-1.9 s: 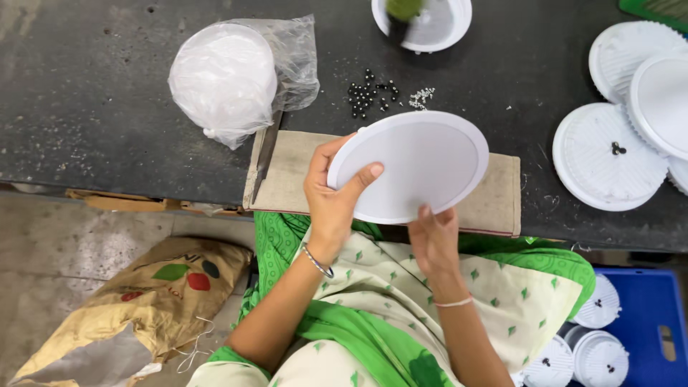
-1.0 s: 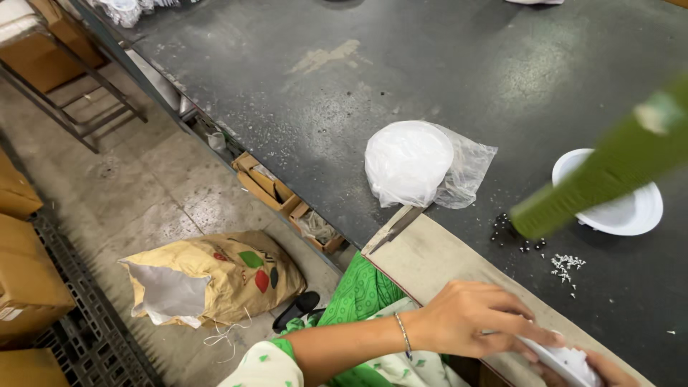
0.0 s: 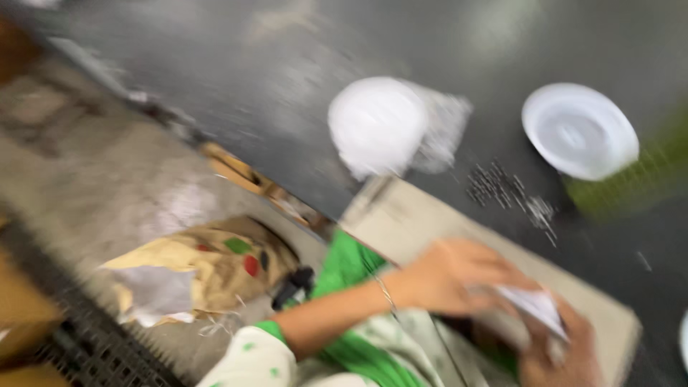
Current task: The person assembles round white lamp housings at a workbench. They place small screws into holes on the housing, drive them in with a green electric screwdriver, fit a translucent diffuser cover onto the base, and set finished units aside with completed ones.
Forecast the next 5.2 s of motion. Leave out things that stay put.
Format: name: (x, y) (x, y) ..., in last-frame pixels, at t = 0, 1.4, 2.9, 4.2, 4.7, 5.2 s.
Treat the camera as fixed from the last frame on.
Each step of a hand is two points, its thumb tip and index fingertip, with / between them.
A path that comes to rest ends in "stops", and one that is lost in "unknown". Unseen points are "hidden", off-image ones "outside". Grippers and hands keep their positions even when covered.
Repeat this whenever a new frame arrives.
white lamp housing with diffuser cover: (532, 309) (470, 308) (511, 307) (495, 304) (509, 294) (510, 288)
small silver screw: hidden hidden hidden (514, 329) (514, 303) (517, 295)
left hand: (505, 306)/(527, 288) (451, 322)/(475, 321) (484, 313)/(508, 303) (490, 321)/(514, 295) (497, 305)/(507, 276) (496, 296)/(516, 272)
right hand: (537, 303)/(557, 298) (477, 336)/(497, 324) (575, 253)/(576, 248) (530, 342)/(524, 322) (544, 147)/(583, 124) outside

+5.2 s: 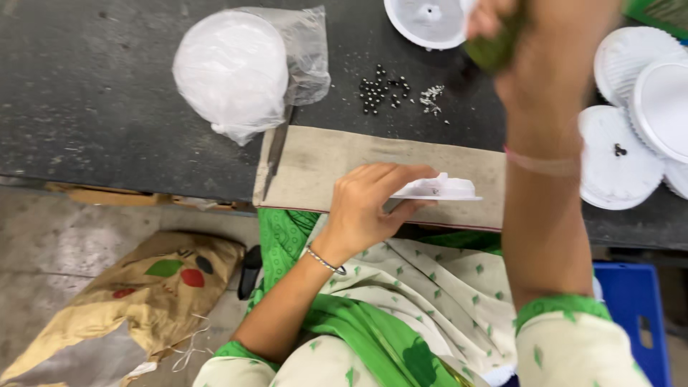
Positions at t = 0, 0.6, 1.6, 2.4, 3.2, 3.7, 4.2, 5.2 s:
white lamp housing with diffuser cover: (428, 188) (442, 189) (441, 192) (475, 196) outside outside (653, 119) (653, 119)
white ribbed lamp housing base: (430, 16) (430, 16) (430, 16) (430, 16) (430, 16) (430, 16) (430, 16) (439, 0)
green electric screwdriver: (495, 43) (598, 178) (635, 145) (346, 19) stops
left hand: (420, 201)/(427, 172) (427, 206)/(443, 185) (432, 209)/(444, 161) (470, 220)/(498, 229) (387, 206)/(392, 157) (390, 206)/(390, 162) (378, 204)/(383, 162) (370, 155)/(370, 141)
right hand: outside (653, 127)/(627, 165) (622, 128)/(612, 156) (526, 189)/(495, 181) outside outside outside (443, 36)/(440, 27)

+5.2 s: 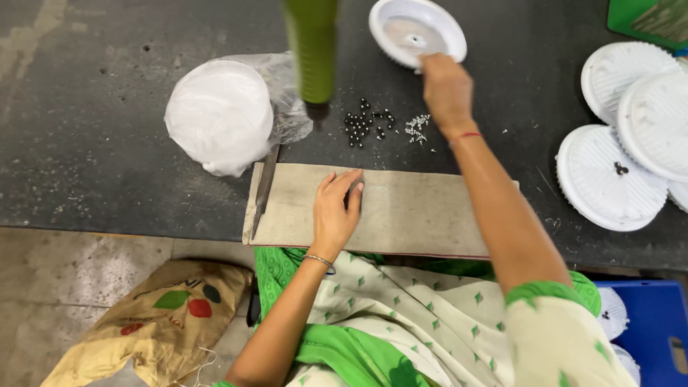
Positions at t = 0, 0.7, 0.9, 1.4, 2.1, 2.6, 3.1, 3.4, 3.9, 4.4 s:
white ribbed lamp housing base: (417, 34) (449, 194) (417, 214) (391, 204) (397, 197) stops
green electric screwdriver: (313, 52) (313, 52) (313, 52) (313, 52) (542, 125) (531, 130) (545, 150) (547, 134) (542, 139) (538, 136)
left hand: (359, 186)/(359, 173) (375, 185)/(388, 174) (363, 216)/(362, 200) (389, 251)/(349, 182) (393, 253)/(353, 170) stops
right hand: (426, 66)/(421, 58) (507, 223)/(496, 212) (476, 213)/(467, 202) (429, 142)/(443, 108) (453, 129)/(463, 141) (437, 141)/(447, 157) (427, 153)/(438, 165) (433, 145)/(444, 156) (429, 148)/(440, 161) (415, 148)/(427, 150)

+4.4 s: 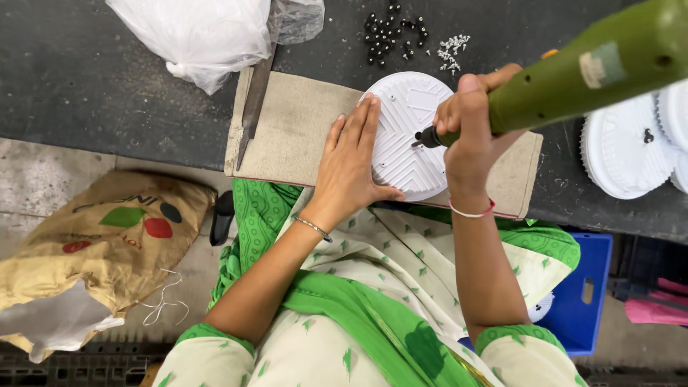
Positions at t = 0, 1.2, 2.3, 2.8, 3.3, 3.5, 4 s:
green electric screwdriver: (564, 84) (623, 130) (607, 123) (574, 87) (559, 85) stops
left hand: (398, 199)/(371, 98) (391, 25)/(394, 21) (386, 146)/(416, 137) (387, 162)/(417, 141) stops
right hand: (469, 80)/(483, 85) (604, 106)/(603, 130) (580, 104)/(579, 127) (520, 79)/(525, 96) (492, 80)/(495, 101) (489, 80)/(493, 101) (489, 83)/(497, 94)

